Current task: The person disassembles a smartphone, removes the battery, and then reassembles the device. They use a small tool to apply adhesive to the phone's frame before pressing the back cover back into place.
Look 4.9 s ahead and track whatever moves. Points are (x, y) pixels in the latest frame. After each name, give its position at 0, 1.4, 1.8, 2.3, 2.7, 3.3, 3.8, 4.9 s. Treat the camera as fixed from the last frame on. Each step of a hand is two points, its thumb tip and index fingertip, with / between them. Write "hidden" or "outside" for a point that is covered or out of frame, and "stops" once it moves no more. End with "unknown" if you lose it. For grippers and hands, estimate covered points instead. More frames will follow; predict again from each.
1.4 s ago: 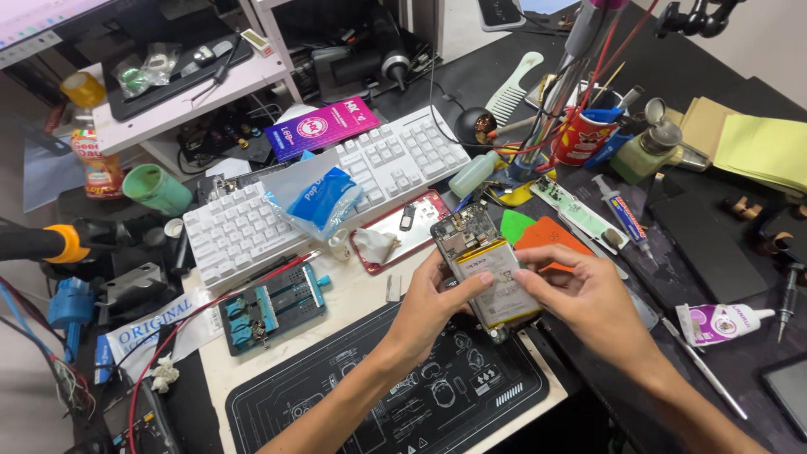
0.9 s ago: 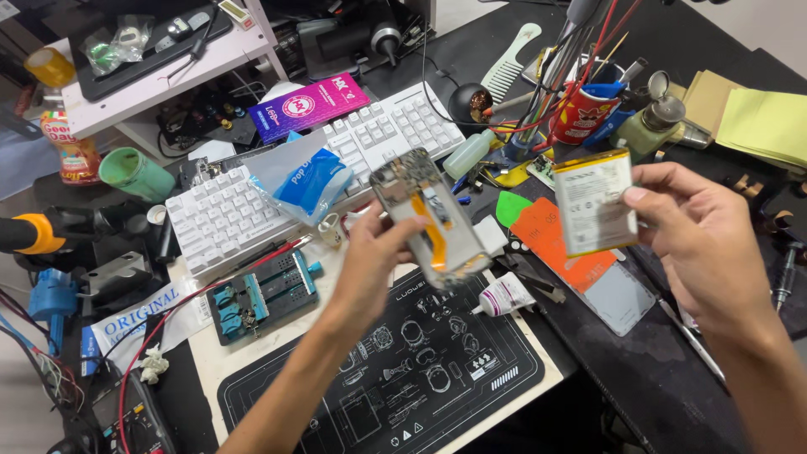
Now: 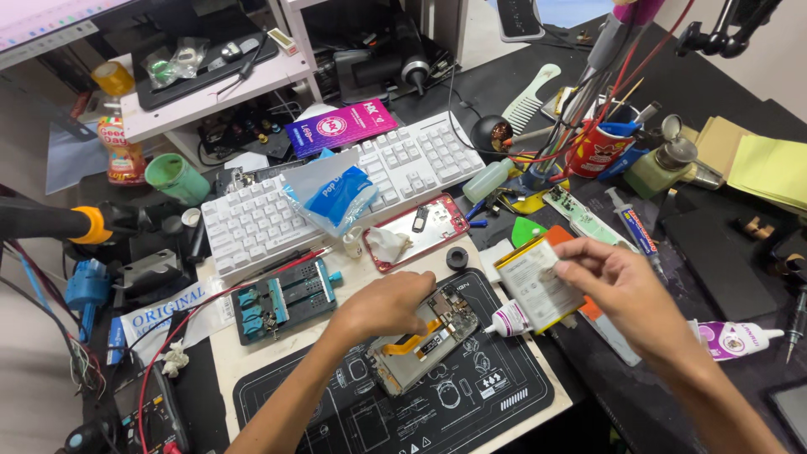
phone battery with yellow edges: (540, 285) (511, 299) (518, 285) (517, 279) (519, 282) (482, 300) (526, 269) (553, 250)
left hand: (426, 330)/(421, 294) (512, 307)/(514, 294) (506, 313)/(519, 293) (516, 328)/(526, 307) (512, 315)/(518, 301) (499, 293)/(497, 243) (469, 314)/(430, 230) (434, 317)/(435, 309)
right hand: (560, 270)/(547, 261) (534, 300)/(532, 291) (538, 298)/(537, 288) (547, 297)/(548, 284) (619, 248)/(614, 234) (544, 321)/(532, 273) (556, 284)/(550, 273) (587, 267)/(582, 252)

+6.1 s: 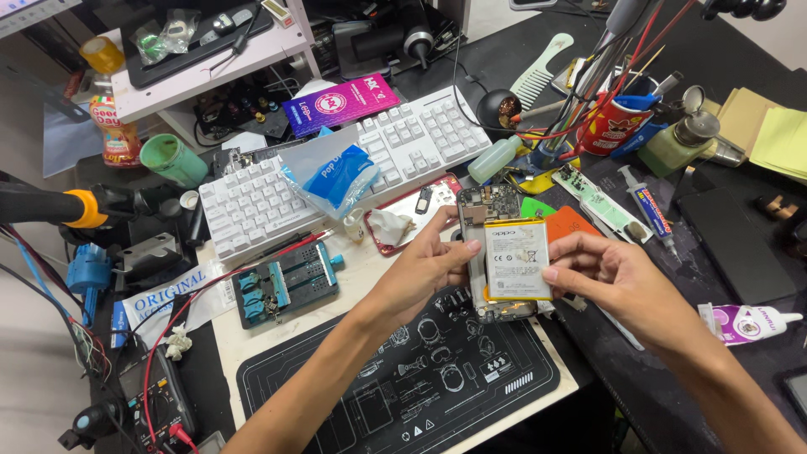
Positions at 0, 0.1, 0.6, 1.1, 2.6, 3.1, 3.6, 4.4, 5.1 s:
opened phone chassis: (499, 247) (499, 247) (502, 250) (501, 252) (511, 261) (507, 265) (492, 243) (424, 222) (416, 206)
phone battery with yellow edges: (516, 260) (514, 263) (509, 266) (502, 268) (509, 278) (508, 279) (493, 256) (415, 227) (410, 209)
left hand: (474, 243)/(481, 216) (474, 244)/(479, 214) (477, 246)/(481, 218) (483, 249)/(485, 225) (492, 265)/(484, 234) (492, 265)/(482, 235) (462, 244)/(438, 199) (421, 215)/(442, 174) (425, 188)/(434, 162)
right hand: (550, 273)/(540, 265) (548, 275)/(539, 268) (542, 278)/(532, 271) (533, 284)/(528, 263) (530, 278)/(524, 262) (531, 279)/(523, 262) (656, 210)/(635, 185) (467, 253)/(459, 177) (450, 228)/(430, 165)

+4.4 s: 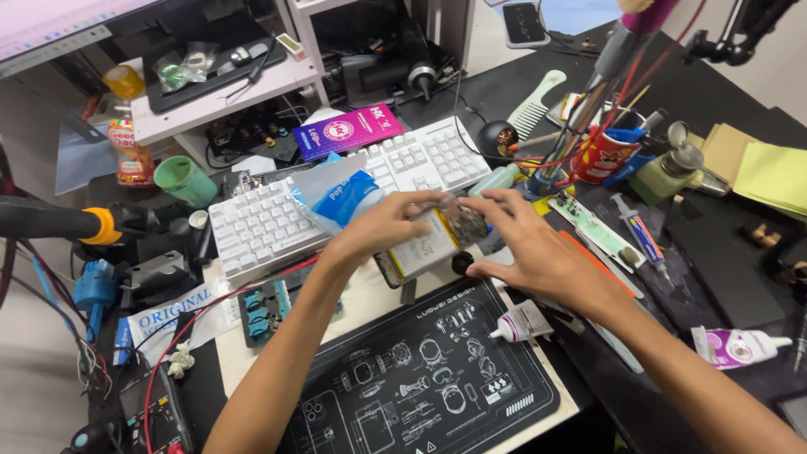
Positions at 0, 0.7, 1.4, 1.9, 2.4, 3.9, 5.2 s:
opened phone chassis: (431, 242) (434, 231) (420, 238) (386, 239) stops
phone battery with yellow edges: (422, 247) (417, 230) (410, 234) (417, 233) (424, 231) hidden hidden
phone panel with orange film: (599, 271) (599, 271) (599, 271) (599, 271) (609, 290) (411, 218) (444, 218)
left hand: (426, 236)/(446, 197) (430, 211)/(438, 186) (429, 203)/(431, 180) (452, 221)/(459, 201) (562, 261)/(571, 240) (438, 184)/(433, 140) (479, 202)/(489, 181)
right hand: (471, 272)/(465, 201) (454, 249)/(435, 189) (449, 251)/(443, 195) (557, 239)/(558, 216) (605, 347)/(620, 304) (451, 236)/(436, 218) (518, 238)/(515, 227)

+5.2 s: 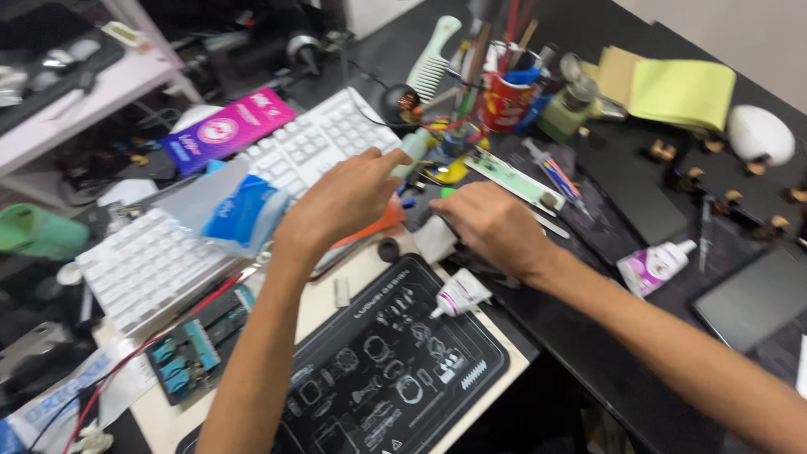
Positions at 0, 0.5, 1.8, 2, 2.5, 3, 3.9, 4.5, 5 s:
crumpled white glue tube: (460, 294) (459, 295) (471, 221) stops
purple and white glue tube: (653, 266) (653, 266) (653, 266) (653, 266) (694, 252) (776, 274) outside stops
black smartphone: (753, 300) (753, 300) (753, 300) (753, 300) (760, 303) outside (581, 337) (557, 322) (611, 275)
left hand: (396, 189)/(402, 162) (450, 223)/(458, 190) (655, 270)/(659, 262) (742, 343)/(740, 329) (688, 305)/(715, 289) (762, 310)/(772, 291) (617, 323)/(612, 298) (586, 300)/(577, 266) (646, 243)/(644, 224)
right hand: (445, 217)/(440, 206) (486, 315)/(462, 276) (727, 333)/(753, 303) (776, 323)/outside (760, 332)/outside outside (638, 299)/(614, 281) (657, 258)/(639, 238) (749, 134)/outside

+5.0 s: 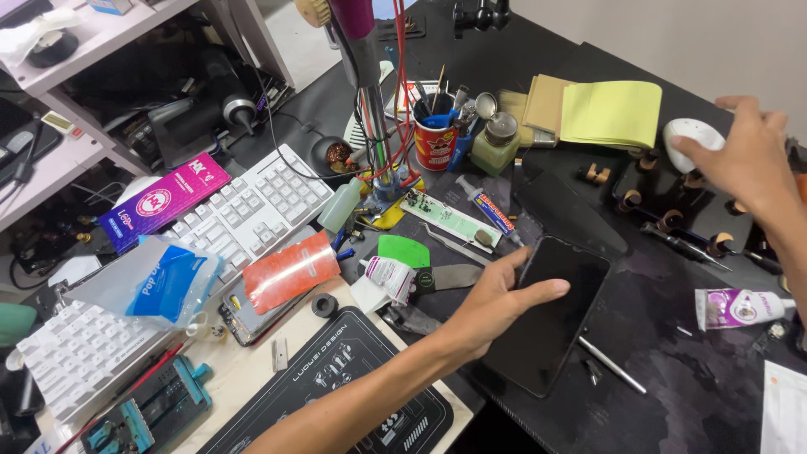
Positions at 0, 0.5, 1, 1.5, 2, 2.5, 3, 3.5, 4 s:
black smartphone: (546, 315) (533, 312) (556, 373) (541, 386) (522, 368) (440, 271) (352, 249) (336, 247) (339, 251)
white computer mouse: (692, 143) (741, 123) (647, 306) (647, 322) (636, 316) (628, 318) stops
silver craft knife: (610, 363) (610, 363) (610, 363) (610, 363) (610, 363) (574, 340) (506, 84) hidden hidden
black-handled brush: (537, 283) (537, 283) (537, 283) (537, 283) (537, 283) (537, 283) (537, 283) (537, 283) (528, 217)
left hand: (562, 287)/(566, 262) (536, 275)/(546, 259) (572, 333)/(582, 318) (562, 348)/(571, 318) (538, 325)/(544, 293) (441, 226)/(454, 192) (366, 205)/(384, 172) (361, 209)/(384, 168) (364, 211)/(389, 173)
right hand: (677, 147)/(731, 102) (725, 129)/(781, 98) (638, 334)/(656, 273) (635, 354)/(632, 302) (628, 349)/(641, 303) (592, 363)/(585, 331) (512, 88)/(515, 82) (469, 143)/(494, 116) (518, 200)/(515, 173)

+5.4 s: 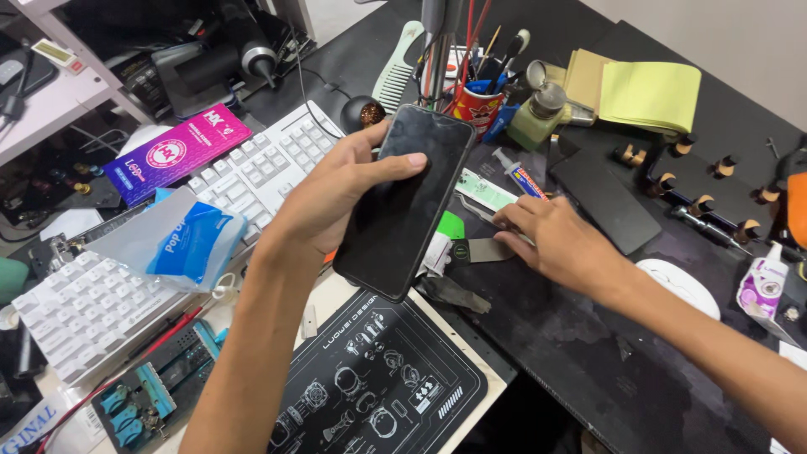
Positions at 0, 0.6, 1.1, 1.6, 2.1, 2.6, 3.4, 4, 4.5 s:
crumpled white glue tube: (436, 253) (436, 253) (436, 253) (436, 253) (436, 253) (436, 253) (505, 165) (484, 156) (484, 156)
black smartphone: (403, 202) (402, 198) (418, 206) (423, 210) (407, 203) (409, 207) (410, 203) (402, 200) (402, 204)
silver curved tweezers: (485, 216) (524, 197) (525, 61) (486, 54) hidden hidden hidden hidden hidden
flat metal pry blade: (489, 250) (489, 250) (489, 250) (489, 250) (484, 254) hidden hidden (561, 218) (561, 218)
small dark circuit piece: (460, 251) (460, 251) (460, 251) (460, 251) (461, 255) (556, 164) (546, 174) (536, 183) (536, 183)
left hand: (423, 159)/(439, 125) (420, 155)/(429, 120) (440, 164)/(452, 132) (446, 171)/(459, 135) (424, 164)/(441, 131) (426, 165)/(433, 127) (429, 161)/(445, 127) (419, 158)/(437, 129) (415, 162)/(433, 135)
right hand: (499, 237)/(499, 222) (503, 191)/(513, 169) (515, 52)/(526, 51) (479, 57)/(504, 36) (468, 269)/(464, 231) (558, 182)/(573, 165) (499, 186)/(519, 163) (460, 220)/(457, 199) (444, 308)/(443, 300)

